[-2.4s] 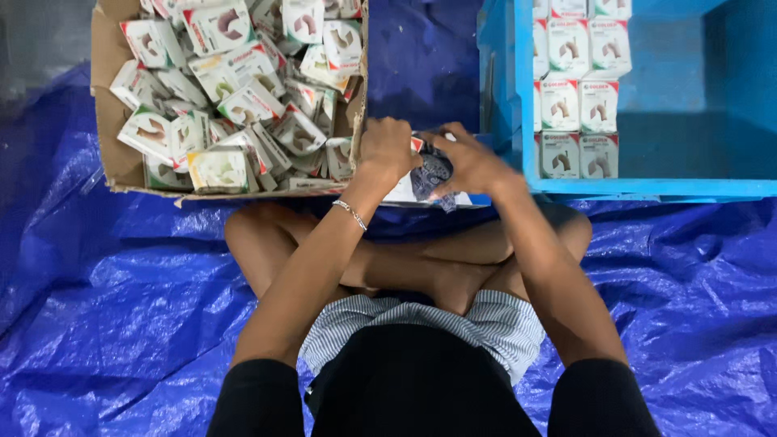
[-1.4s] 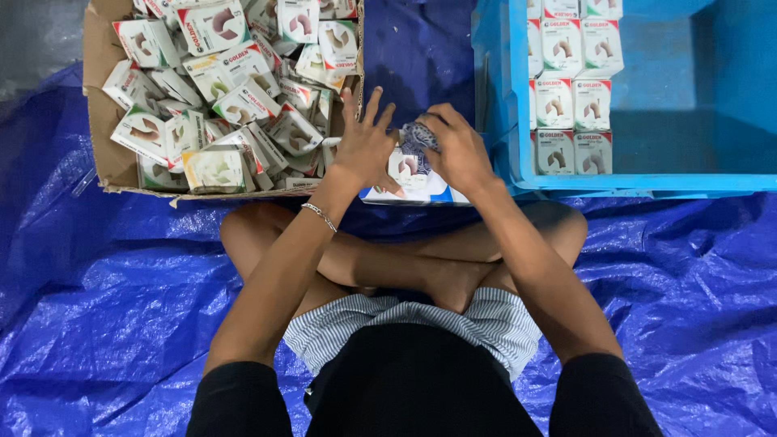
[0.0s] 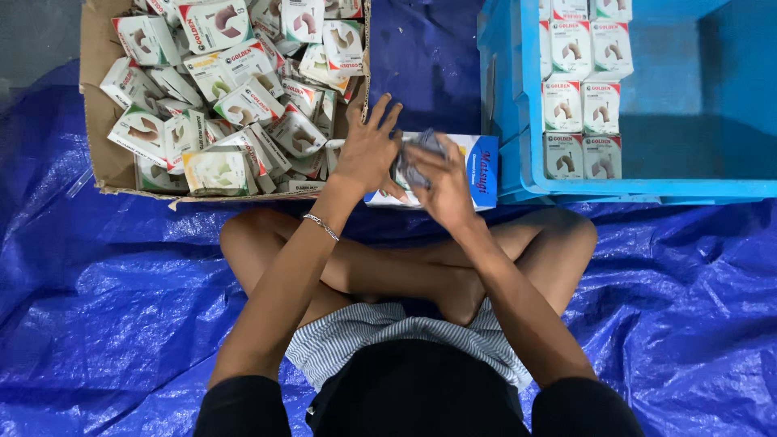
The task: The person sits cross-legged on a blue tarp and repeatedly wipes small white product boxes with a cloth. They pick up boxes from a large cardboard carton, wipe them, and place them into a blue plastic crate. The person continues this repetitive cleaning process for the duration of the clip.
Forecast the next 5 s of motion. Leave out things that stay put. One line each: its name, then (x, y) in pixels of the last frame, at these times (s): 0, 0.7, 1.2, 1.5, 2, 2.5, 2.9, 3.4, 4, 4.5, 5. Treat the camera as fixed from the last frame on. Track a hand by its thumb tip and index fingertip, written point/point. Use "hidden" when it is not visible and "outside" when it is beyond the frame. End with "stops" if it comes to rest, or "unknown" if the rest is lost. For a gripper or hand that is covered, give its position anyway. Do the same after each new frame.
blue-grey patterned cloth: (421, 160) (430, 182) (420, 178) (440, 152) (439, 172) (438, 183) (421, 173) (425, 151) (424, 155) (444, 178) (455, 150)
stack of white boxes with orange corner: (408, 168) (417, 157) (415, 156) (415, 166) (415, 165) (419, 161) (419, 155) (410, 171) (409, 172) (420, 159) (422, 176)
left hand: (404, 197)/(398, 134) (405, 198)/(400, 135) (404, 197)/(400, 136) (408, 195)/(400, 137) (409, 197)/(403, 137) (411, 199)/(403, 139) (408, 194)/(402, 133) (409, 195)/(405, 128) (409, 203)/(403, 137) (426, 193)/(404, 148) (436, 168)/(403, 167)
right hand: (410, 178)/(405, 162) (418, 198)/(414, 180) (409, 191)/(409, 179) (426, 167)/(429, 147) (430, 177)/(432, 162) (426, 184)/(428, 174) (408, 186)/(407, 169) (414, 166)/(413, 151) (417, 167)/(415, 147) (429, 201)/(431, 164) (435, 151)/(448, 143)

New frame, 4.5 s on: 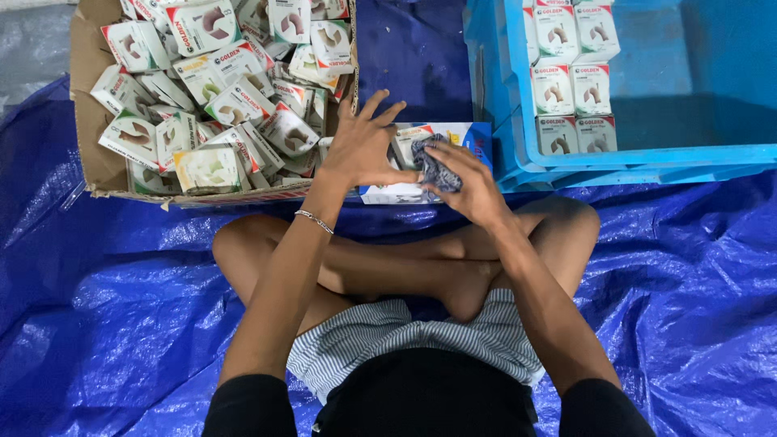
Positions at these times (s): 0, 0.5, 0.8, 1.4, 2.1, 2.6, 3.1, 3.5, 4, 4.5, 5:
blue-grey patterned cloth: (437, 164) (447, 136) (440, 132) (427, 159) (425, 141) (433, 156) (426, 179) (409, 168) (447, 143) (447, 195) (445, 153)
stack of white boxes with orange corner: (412, 148) (415, 163) (413, 162) (411, 166) (412, 166) (412, 165) (415, 158) (409, 150) (415, 162) stops
left hand: (420, 181)/(395, 139) (428, 153)/(395, 157) (408, 200)/(408, 128) (402, 195)/(406, 134) (407, 191)/(399, 132) (407, 194)/(399, 133) (409, 194)/(398, 132) (405, 193)/(396, 132) (410, 193)/(399, 130) stops
right hand: (424, 189)/(423, 150) (426, 138)/(439, 130) (428, 139)/(438, 119) (429, 173)/(427, 146) (417, 148)/(420, 138) (426, 162)/(426, 144) (414, 184)/(418, 173) (395, 169)/(399, 161) (431, 133)/(434, 125) (436, 181)/(449, 186) (432, 144)/(442, 141)

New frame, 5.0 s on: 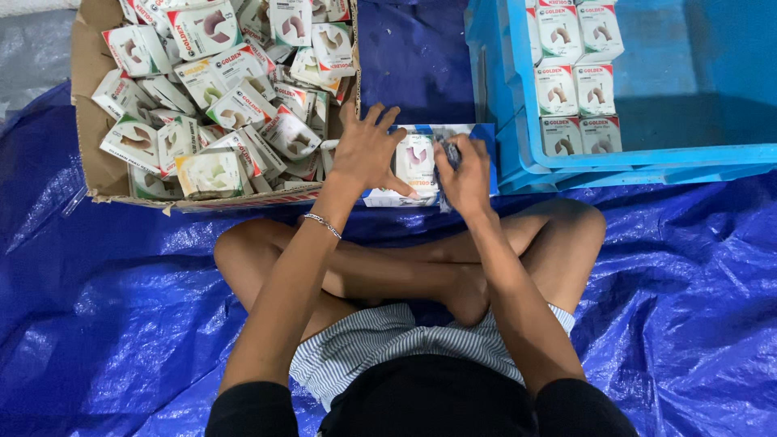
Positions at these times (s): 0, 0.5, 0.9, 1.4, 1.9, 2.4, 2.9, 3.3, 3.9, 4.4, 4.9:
blue-grey patterned cloth: (448, 155) (461, 196) (462, 153) (453, 172) (453, 197) (454, 152) (447, 193) (448, 155) (445, 200) (443, 199) (445, 187)
left hand: (415, 195)/(404, 135) (423, 186)/(390, 127) (427, 166)/(395, 125) (412, 180)/(396, 141) (416, 181)/(393, 142) (418, 199)/(406, 127) (415, 193)/(399, 135) (415, 193)/(400, 135) (415, 191)/(398, 135) (415, 186)/(392, 129) (418, 160)/(385, 129)
right hand: (435, 146)/(445, 143) (460, 178)/(467, 172) (458, 137)/(464, 132) (438, 158)/(448, 154) (439, 183)/(451, 172) (447, 130)/(453, 121) (432, 178)/(440, 185) (433, 142)/(438, 146) (434, 177)/(432, 184) (436, 186)/(447, 175) (431, 174)/(442, 157)

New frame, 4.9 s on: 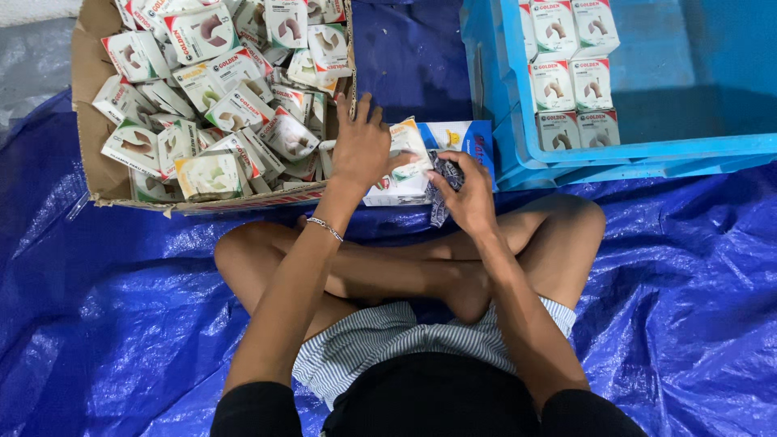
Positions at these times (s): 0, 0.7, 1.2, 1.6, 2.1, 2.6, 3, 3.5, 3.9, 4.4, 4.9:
blue-grey patterned cloth: (443, 185) (455, 151) (446, 202) (443, 172) (436, 175) (435, 151) (411, 183) (407, 156) (426, 163) (426, 184) (443, 171)
left hand: (415, 158)/(382, 128) (415, 180)/(394, 133) (414, 178)/(388, 137) (426, 160)/(389, 141) (408, 197)/(395, 137) (401, 194)/(392, 133) (398, 190)/(391, 131) (401, 192)/(391, 133) (404, 192)/(393, 133) (406, 191)/(391, 132) (413, 157)/(381, 135)
right hand: (429, 172)/(439, 154) (450, 133)/(455, 121) (436, 182)/(438, 175) (440, 150)/(442, 139) (418, 175)/(430, 142) (428, 148)/(425, 126) (404, 191)/(403, 176) (399, 167)/(393, 149) (417, 162)/(418, 150) (418, 180)/(415, 170) (419, 191)/(428, 156)

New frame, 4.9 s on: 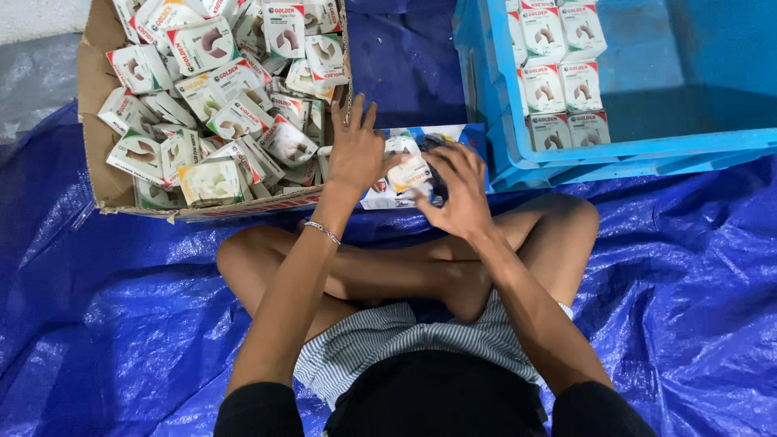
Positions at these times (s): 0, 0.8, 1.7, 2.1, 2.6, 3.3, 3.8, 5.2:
blue-grey patterned cloth: (437, 172) (438, 139) (458, 143) stops
stack of white boxes with orange corner: (407, 165) (406, 169) (406, 162) (399, 168) (397, 169) (504, 67) (547, 69) (547, 81)
left hand: (409, 160)/(378, 139) (410, 196)/(389, 139) (420, 197)/(401, 131) (392, 202)/(384, 134) (392, 202)/(382, 135) (486, 117)/(476, 25) (532, 114)/(518, 42) (528, 77)/(522, 88)
right hand: (415, 193)/(423, 159) (420, 201)/(423, 153) (397, 213)/(427, 149) (402, 204)/(426, 144) (414, 200)/(413, 140) (515, 116)/(528, 15) (564, 107)/(566, 29) (530, 100)/(534, 92)

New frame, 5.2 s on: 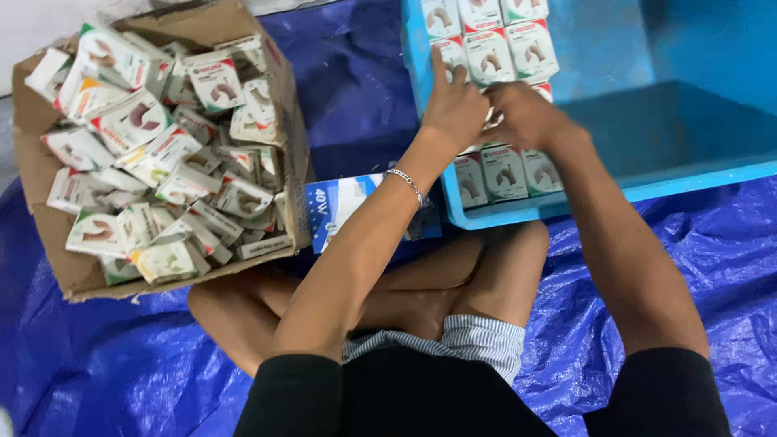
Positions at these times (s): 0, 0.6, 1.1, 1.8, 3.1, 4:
blue-grey patterned cloth: (397, 204) (397, 204) (397, 204) (397, 204) (397, 204) (356, 205)
stack of white boxes with green picture: (166, 261) (166, 261) (186, 259) (190, 238) (297, 193) (346, 217)
left hand: (471, 114)/(466, 127) (344, 154)/(324, 155) (205, 237)/(188, 221) (223, 234)/(200, 218) (322, 227)/(284, 147) (351, 245)/(332, 186)
right hand: (473, 142)/(477, 132) (318, 193)/(315, 180) (185, 273)/(192, 205) (197, 259)/(195, 207) (304, 165)/(315, 162) (365, 211)/(350, 190)

